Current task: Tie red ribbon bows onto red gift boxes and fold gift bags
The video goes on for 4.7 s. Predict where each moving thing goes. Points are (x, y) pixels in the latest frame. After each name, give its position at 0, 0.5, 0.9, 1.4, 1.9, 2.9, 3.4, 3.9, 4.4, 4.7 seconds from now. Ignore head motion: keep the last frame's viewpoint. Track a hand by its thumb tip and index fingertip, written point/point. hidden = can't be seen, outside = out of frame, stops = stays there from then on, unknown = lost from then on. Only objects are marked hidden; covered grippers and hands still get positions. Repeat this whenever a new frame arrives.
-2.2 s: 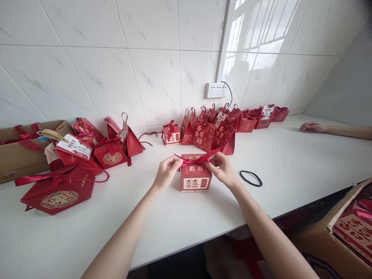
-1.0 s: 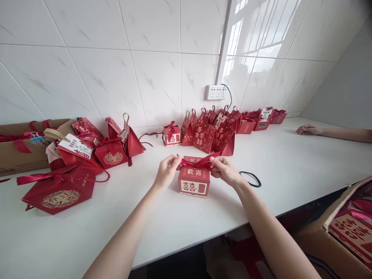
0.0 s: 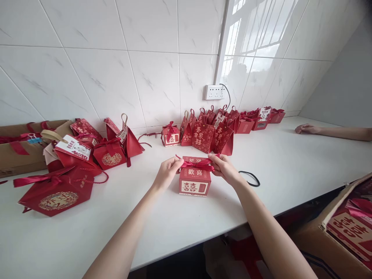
red gift box with ribbon bow: (195, 177) (197, 177) (181, 195) (183, 197) (187, 195) (188, 196) (191, 198) stops
left hand: (184, 159)/(179, 169) (187, 165)/(181, 172) (186, 165)/(183, 171) (188, 179)/(188, 171) (194, 179)/(192, 173) (194, 177)/(192, 172) (200, 179)/(197, 173) stops
right hand: (208, 154)/(219, 163) (208, 153)/(209, 159) (209, 154)/(208, 165) (200, 166)/(206, 173) (207, 161)/(213, 172) (217, 191)/(223, 194) (189, 219)/(182, 241) (186, 217)/(186, 237) (186, 224)/(185, 238) (214, 205)/(214, 222)

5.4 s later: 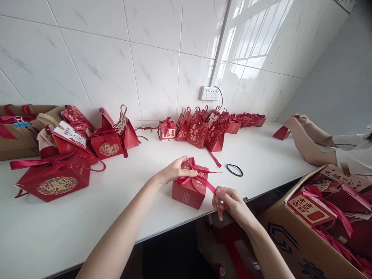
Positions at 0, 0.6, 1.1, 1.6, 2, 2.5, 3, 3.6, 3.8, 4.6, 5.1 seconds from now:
red gift box with ribbon bow: (191, 186) (189, 193) (191, 196) (205, 182) (205, 180) (206, 179) (204, 182) (204, 182) (204, 182) (207, 186) (208, 186)
left hand: (200, 174)/(195, 166) (198, 183)/(197, 171) (198, 181)/(199, 164) (198, 167)/(193, 165) (199, 163)/(192, 169) (195, 166)/(194, 166) (190, 166)/(189, 166) (189, 167)/(189, 171) (194, 168)/(195, 164) (193, 172)/(195, 160) (197, 165)/(189, 173)
right hand: (213, 188)/(217, 205) (191, 164)/(195, 168) (199, 167)/(201, 176) (223, 168)/(221, 177) stops

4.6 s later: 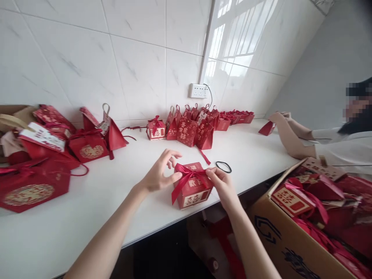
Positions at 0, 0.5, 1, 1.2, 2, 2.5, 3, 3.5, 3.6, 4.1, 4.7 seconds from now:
red gift box with ribbon bow: (193, 185) (193, 185) (193, 183) (194, 183) (193, 181) (196, 176) (192, 168) stops
left hand: (179, 173)/(181, 159) (182, 165)/(175, 174) (185, 165)/(177, 174) (184, 165)/(178, 175) (195, 180)/(187, 164) (192, 178)/(197, 166) (194, 181)/(184, 154) (196, 182)/(190, 160) (196, 182)/(189, 159) (196, 182)/(188, 159) (196, 183)/(187, 156)
right hand: (205, 168)/(208, 178) (207, 167)/(206, 177) (212, 169)/(209, 177) (212, 170)/(210, 178) (201, 196)/(209, 163) (201, 196)/(216, 162) (206, 188)/(205, 163) (204, 183)/(201, 193) (204, 183)/(201, 195) (205, 185)/(206, 196) (207, 185)/(211, 196)

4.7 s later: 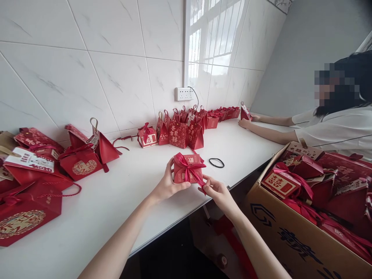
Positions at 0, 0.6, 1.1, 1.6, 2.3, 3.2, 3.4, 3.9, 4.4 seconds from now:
red gift box with ribbon bow: (188, 169) (189, 169) (189, 172) (189, 179) (188, 184) (188, 186) (188, 186) (190, 187) (193, 187)
left hand: (191, 183)/(180, 158) (191, 183)/(178, 157) (182, 172)/(176, 154) (185, 174)/(184, 168) (185, 177)/(182, 159) (177, 168)/(178, 165) (178, 167)/(176, 166) (179, 170)/(178, 172) (179, 171)/(181, 173)
right hand: (202, 183)/(207, 193) (210, 186)/(212, 194) (200, 164)/(203, 174) (202, 166)/(205, 176) (199, 164)/(203, 174) (202, 167)/(205, 178) (202, 168)/(205, 178) (204, 170)/(209, 182) (209, 171)/(212, 183)

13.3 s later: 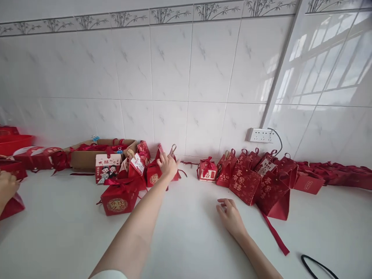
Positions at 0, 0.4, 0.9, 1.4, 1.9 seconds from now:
red triangular gift bag with white card and gold loop: (171, 167) (208, 176) (220, 216) (221, 219) (221, 221)
left hand: (177, 159)/(172, 156) (196, 168)/(197, 172) (216, 206)/(213, 198) (218, 214)/(217, 203) (219, 216)/(215, 208)
right hand: (219, 204)/(217, 203) (234, 192)/(228, 190) (224, 204)/(224, 198) (230, 203)/(231, 193) (230, 202)/(225, 198)

